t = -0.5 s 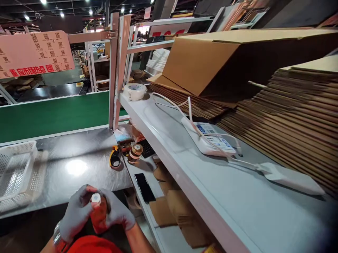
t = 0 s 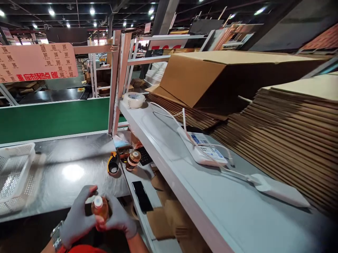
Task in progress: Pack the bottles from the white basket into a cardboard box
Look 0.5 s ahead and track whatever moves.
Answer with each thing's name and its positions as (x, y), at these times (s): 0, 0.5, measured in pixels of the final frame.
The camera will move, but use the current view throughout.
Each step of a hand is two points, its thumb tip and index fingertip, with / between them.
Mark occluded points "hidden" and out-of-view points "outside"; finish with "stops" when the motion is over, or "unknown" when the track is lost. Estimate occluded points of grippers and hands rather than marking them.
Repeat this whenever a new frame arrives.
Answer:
left hand: (98, 209)/(97, 189) (101, 208)/(106, 198)
right hand: (97, 227)/(99, 205) (103, 233)/(102, 208)

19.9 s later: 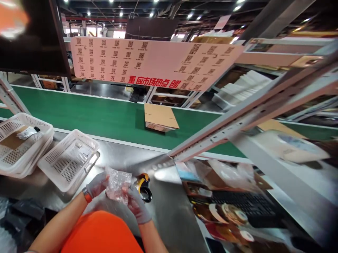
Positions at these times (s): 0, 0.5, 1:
bubble-wrapped item: (118, 185) (120, 178) (117, 189)
left hand: (112, 172)/(113, 180) (108, 171)/(103, 177) (108, 179)/(110, 181)
right hand: (122, 188)/(120, 185) (129, 177)/(129, 181) (124, 177)/(120, 180)

